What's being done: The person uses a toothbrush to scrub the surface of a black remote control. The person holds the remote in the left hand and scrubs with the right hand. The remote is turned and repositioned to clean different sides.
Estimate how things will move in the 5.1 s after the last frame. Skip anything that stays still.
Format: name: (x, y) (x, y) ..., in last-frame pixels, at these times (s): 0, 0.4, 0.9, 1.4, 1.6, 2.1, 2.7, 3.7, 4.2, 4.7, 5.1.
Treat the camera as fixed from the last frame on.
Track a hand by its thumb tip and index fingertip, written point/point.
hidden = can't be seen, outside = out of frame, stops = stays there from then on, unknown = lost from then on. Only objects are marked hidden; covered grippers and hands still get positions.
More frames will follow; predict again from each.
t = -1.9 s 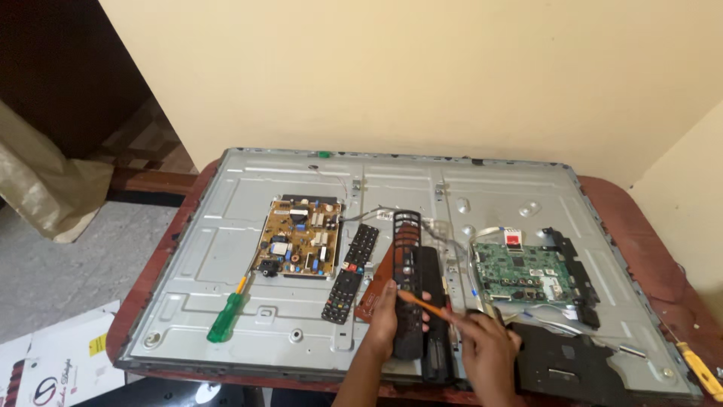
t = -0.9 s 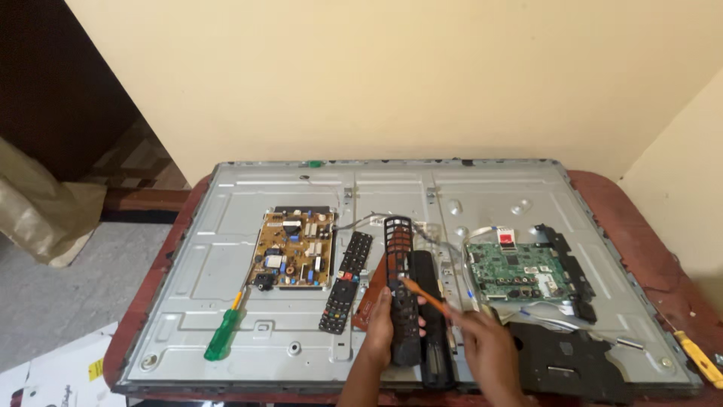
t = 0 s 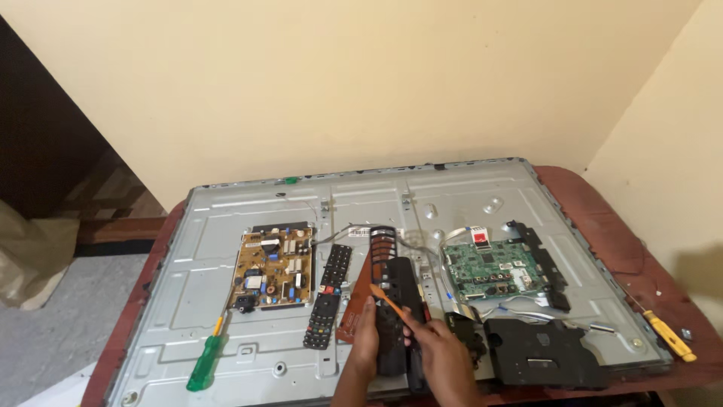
orange toothbrush: (401, 313) (398, 330) (397, 324) (405, 319) (408, 317) (410, 315) (412, 299) (403, 247) (394, 268) (399, 261) (392, 268)
left hand: (367, 296)/(404, 309) (362, 297)/(398, 305) (359, 299)/(391, 302) (362, 296)/(398, 303) (364, 298)/(397, 306) (362, 297)/(395, 306) (365, 298)/(391, 300) stops
right hand: (425, 341)/(406, 312) (425, 363)/(403, 330) (424, 359)/(402, 326) (435, 353)/(412, 322) (435, 352)/(412, 319) (436, 348)/(414, 318) (432, 332)/(417, 302) (417, 268)/(402, 249) (420, 286)/(395, 264) (422, 281)/(402, 260) (421, 290)/(396, 268)

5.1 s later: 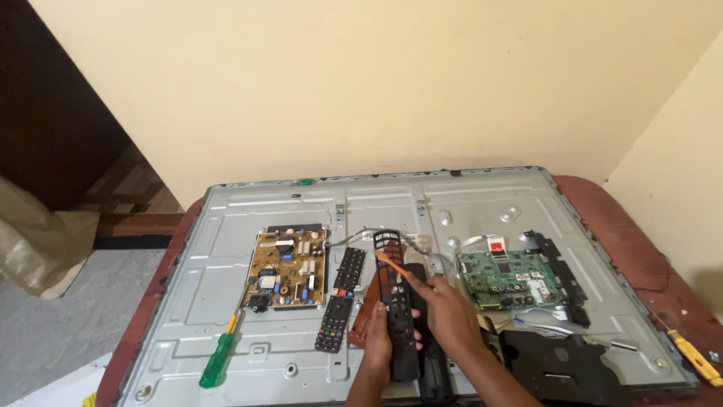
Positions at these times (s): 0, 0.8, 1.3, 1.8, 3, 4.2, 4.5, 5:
orange toothbrush: (407, 275) (399, 285) (407, 279) (412, 279) (417, 275) (409, 292) (416, 274) (420, 274)
right hand: (435, 298)/(410, 275) (429, 305)/(401, 284) (430, 299)/(405, 275) (441, 295)/(412, 275) (440, 297)/(423, 275) (438, 310)/(416, 289) (443, 295)/(421, 271) (443, 296)/(420, 273)

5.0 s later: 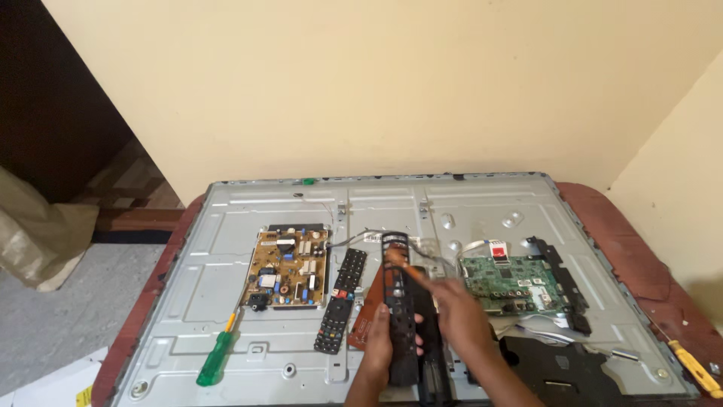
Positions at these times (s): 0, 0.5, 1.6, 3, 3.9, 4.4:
orange toothbrush: (420, 277) (408, 283) (425, 267) (420, 282) (434, 266) (425, 272)
right hand: (443, 300)/(421, 276) (433, 303)/(414, 281) (447, 294)/(429, 266) (442, 309)/(425, 283) (447, 292)/(440, 264) (440, 297)/(428, 267)

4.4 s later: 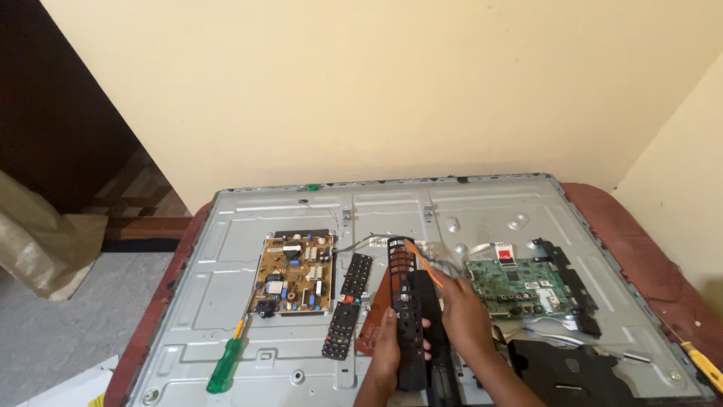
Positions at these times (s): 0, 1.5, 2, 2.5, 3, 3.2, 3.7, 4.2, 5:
black remote control front shell: (407, 312) (405, 310) (404, 309) (406, 310) (404, 308) (405, 310) (406, 306) (400, 303) (389, 298)
orange toothbrush: (432, 272) (426, 293) (425, 307) (426, 341) (427, 340) (427, 329) (429, 330) (426, 334) (451, 365)
left hand: (389, 309)/(409, 310) (386, 308)/(411, 311) (386, 307)/(414, 312) (388, 310)/(408, 311) (385, 306)/(407, 308) (386, 308)/(407, 308) (388, 305)/(408, 307) (382, 301)/(404, 303) (373, 309)/(400, 297)
right hand: (447, 297)/(434, 268) (447, 321)/(430, 292) (448, 339)/(431, 308) (459, 376)/(432, 340) (461, 378)/(434, 344) (458, 370)/(434, 333) (457, 368)/(437, 336) (456, 374)/(434, 337) outside/(463, 375)

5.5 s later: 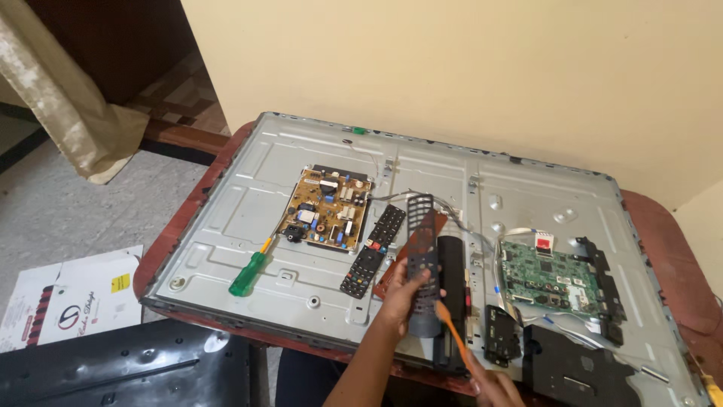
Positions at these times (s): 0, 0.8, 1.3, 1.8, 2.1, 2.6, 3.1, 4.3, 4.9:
orange toothbrush: (456, 337) (442, 325) (440, 318) (447, 331) (457, 341) (459, 340) (442, 345) (443, 349) (428, 335)
left hand: (427, 271)/(422, 258) (403, 260)/(431, 267) (402, 259)/(438, 273) (407, 263)/(439, 273) (408, 260)/(436, 263) (402, 260)/(424, 249) (404, 261)/(437, 270) (405, 256)/(437, 262) (403, 257)/(434, 262)
right hand: (477, 387)/(473, 355) (471, 362)/(449, 330) (469, 353)/(443, 322) (481, 368)/(466, 350) (497, 379)/(473, 358) (492, 385)/(468, 351) (476, 383)/(455, 357) (479, 391)/(453, 353) (441, 381)/(433, 339)

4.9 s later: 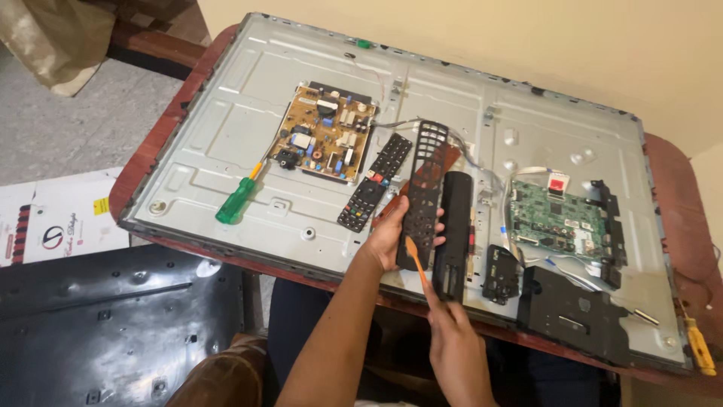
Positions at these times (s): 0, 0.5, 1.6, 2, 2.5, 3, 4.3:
orange toothbrush: (424, 277) (421, 269) (426, 260) (418, 246) (428, 250) (438, 245) (432, 262)
right hand: (434, 321)/(429, 281) (427, 314)/(426, 271) (434, 302)/(430, 263) (429, 285)/(423, 257) (441, 293)/(433, 257) (454, 286)/(446, 251) (455, 299)/(441, 272)

